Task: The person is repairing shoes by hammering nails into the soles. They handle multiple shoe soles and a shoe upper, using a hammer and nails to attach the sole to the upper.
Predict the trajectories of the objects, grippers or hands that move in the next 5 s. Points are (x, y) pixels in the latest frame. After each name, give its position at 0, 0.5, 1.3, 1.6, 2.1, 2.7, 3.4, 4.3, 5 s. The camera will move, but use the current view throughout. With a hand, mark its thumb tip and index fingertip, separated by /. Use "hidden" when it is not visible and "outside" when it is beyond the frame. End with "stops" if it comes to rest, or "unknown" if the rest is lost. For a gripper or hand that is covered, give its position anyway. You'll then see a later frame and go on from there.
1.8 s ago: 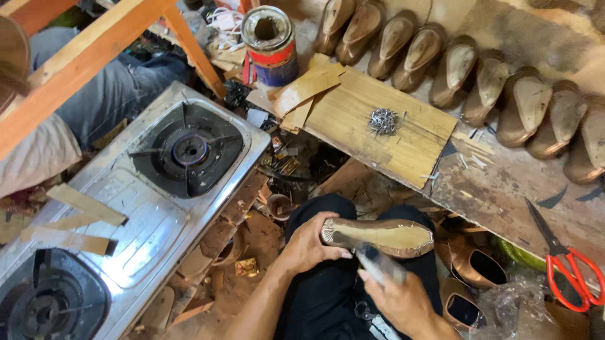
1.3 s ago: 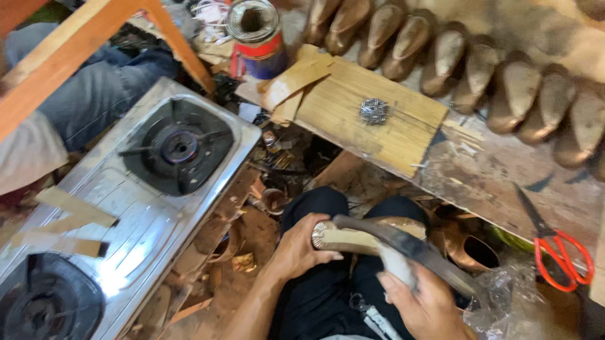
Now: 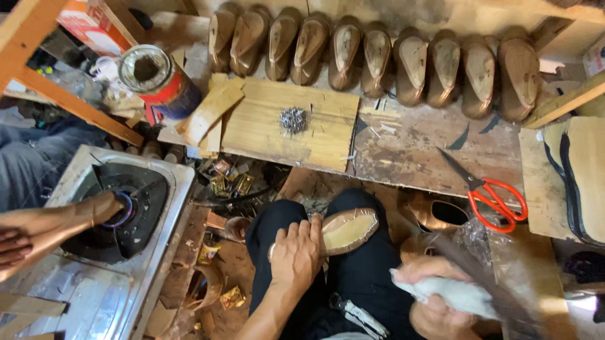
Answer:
hammer with white-wrapped handle: (454, 291) (408, 255) (378, 304) (388, 309) (468, 318) (393, 283) (418, 276) (405, 249) (418, 274)
left hand: (316, 247)/(313, 214) (311, 239)/(311, 211) (318, 252)/(313, 211) (319, 251)/(314, 208) (318, 251)/(316, 208) (321, 249)/(317, 211) (315, 250)/(315, 211) (311, 242)/(312, 212) (314, 270)/(317, 228)
right hand: (422, 287)/(410, 277) (373, 262)/(374, 243) (372, 314)/(381, 291) (393, 333)/(390, 307) (418, 327)/(408, 304) (374, 284)/(377, 256) (404, 282)/(409, 264) (396, 262)/(406, 249) (407, 288)/(417, 266)

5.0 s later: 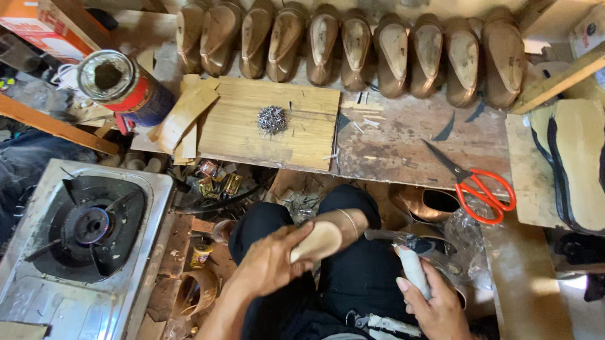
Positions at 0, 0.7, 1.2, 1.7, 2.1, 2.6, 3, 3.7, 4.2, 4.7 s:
hammer with white-wrapped handle: (412, 266) (380, 219) (379, 253) (398, 258) (388, 256) (389, 252) (401, 253) (387, 235) (408, 261) (421, 165)
left hand: (308, 271)/(309, 228) (309, 253)/(309, 216) (308, 249)/(310, 216) (310, 253)/(312, 217) (308, 254)/(313, 217) (307, 252)/(315, 216) (308, 266)/(315, 225) (310, 257)/(309, 221) (309, 251)/(310, 216) (328, 278)/(317, 233)
right hand: (402, 281)/(411, 258) (378, 244)/(385, 212) (377, 269)/(386, 247) (386, 268)/(397, 247) (383, 278)/(391, 255) (387, 271)/(394, 248) (390, 257)/(400, 240) (384, 259)/(392, 233) (395, 269)/(394, 252) (417, 184)/(428, 157)

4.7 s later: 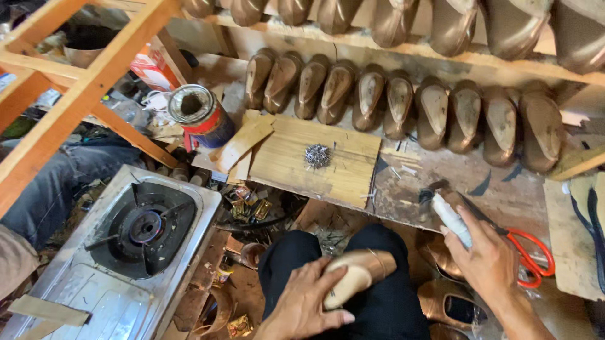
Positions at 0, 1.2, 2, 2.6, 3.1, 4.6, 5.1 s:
hammer with white-wrapped handle: (452, 217) (436, 214) (440, 213) (433, 239) (418, 252) (382, 252) (428, 329)
bronze shoe on a last with nailed sole: (350, 278) hidden hidden hidden (377, 309) (342, 277) (343, 268)
tan cardboard strip: (248, 137) (253, 136) (163, 209) (221, 221) (363, 254) (339, 278) (339, 266)
left hand: (347, 319)/(341, 270) (241, 156)/(239, 158) (191, 225)/(176, 223) (262, 255)/(257, 233) (349, 321)/(360, 294) (305, 282)/(300, 261) (305, 270)/(302, 255)
right hand: (447, 236)/(460, 210) (439, 230)/(447, 207) (445, 227)/(453, 202) (405, 245)/(416, 226) (397, 270)/(404, 250) (382, 276)/(384, 267) (414, 302)/(423, 270)

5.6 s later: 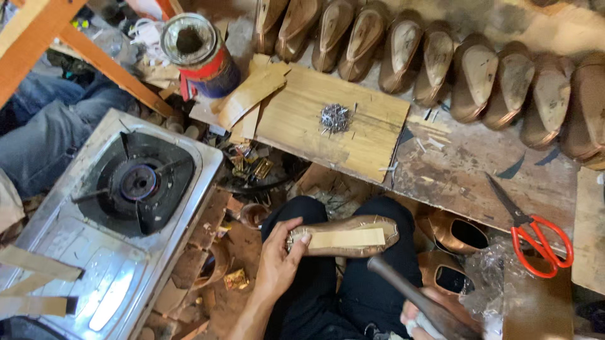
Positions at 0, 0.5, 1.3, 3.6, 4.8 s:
hammer with white-wrapped handle: (425, 312) (397, 270) (394, 288) (457, 179) (457, 179)
bronze shoe on a last with nailed sole: (342, 237) (336, 236) (344, 238) outside hidden
right hand: (414, 297)/(424, 269) (397, 293)/(404, 272) (382, 288)/(393, 257) unknown

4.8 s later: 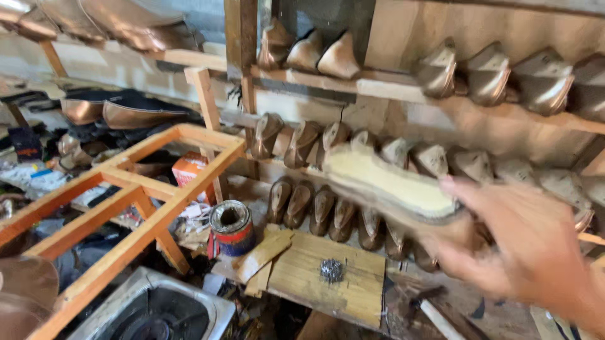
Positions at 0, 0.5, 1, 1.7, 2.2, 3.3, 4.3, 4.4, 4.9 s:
pale wooden shoe last with insole: (395, 189) outside outside outside outside (253, 304) (223, 306) (245, 321) outside
right hand: (440, 242)/(453, 188) outside outside outside outside (278, 308)/(280, 290) (243, 304)/(242, 294) (273, 317)/(269, 305) outside

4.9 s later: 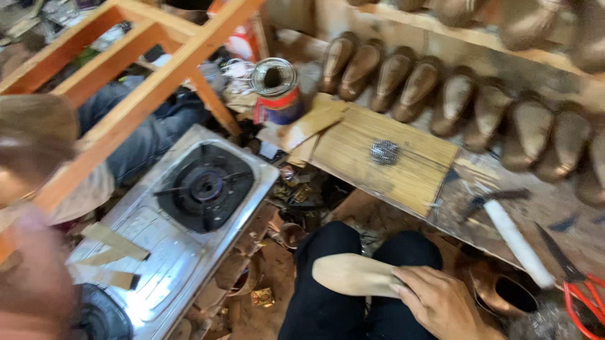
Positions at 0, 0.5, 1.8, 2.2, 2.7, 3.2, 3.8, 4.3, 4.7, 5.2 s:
pale wooden shoe last with insole: (367, 277) (378, 278) (382, 280) (382, 280) (382, 280) (382, 280) (382, 280) (382, 280) (382, 280) hidden
bronze shoe upper: (33, 151) (247, 214) (295, 307) (289, 311) (326, 325) (326, 325) (326, 325) (326, 325) (349, 339) (365, 292)
bronze shoe upper: hidden hidden outside outside outside (327, 303) (140, 58) (109, 62) hidden hidden
bronze shoe upper: hidden hidden hidden hidden hidden hidden outside (151, 76) stops
left hand: (79, 235)/(71, 211) (272, 273)/(283, 254) outside/(297, 326) outside/(290, 332) outside/(362, 314) outside/(232, 316) (62, 251)/(10, 235) (150, 248)/(110, 210) (302, 318)/(300, 305) (291, 281)/(291, 271)
right hand: (398, 290)/(399, 269) (371, 324)/(374, 294) outside outside outside (447, 339)/(436, 321) (213, 73)/(200, 60) (266, 194)/(252, 173) outside outside/(450, 318)

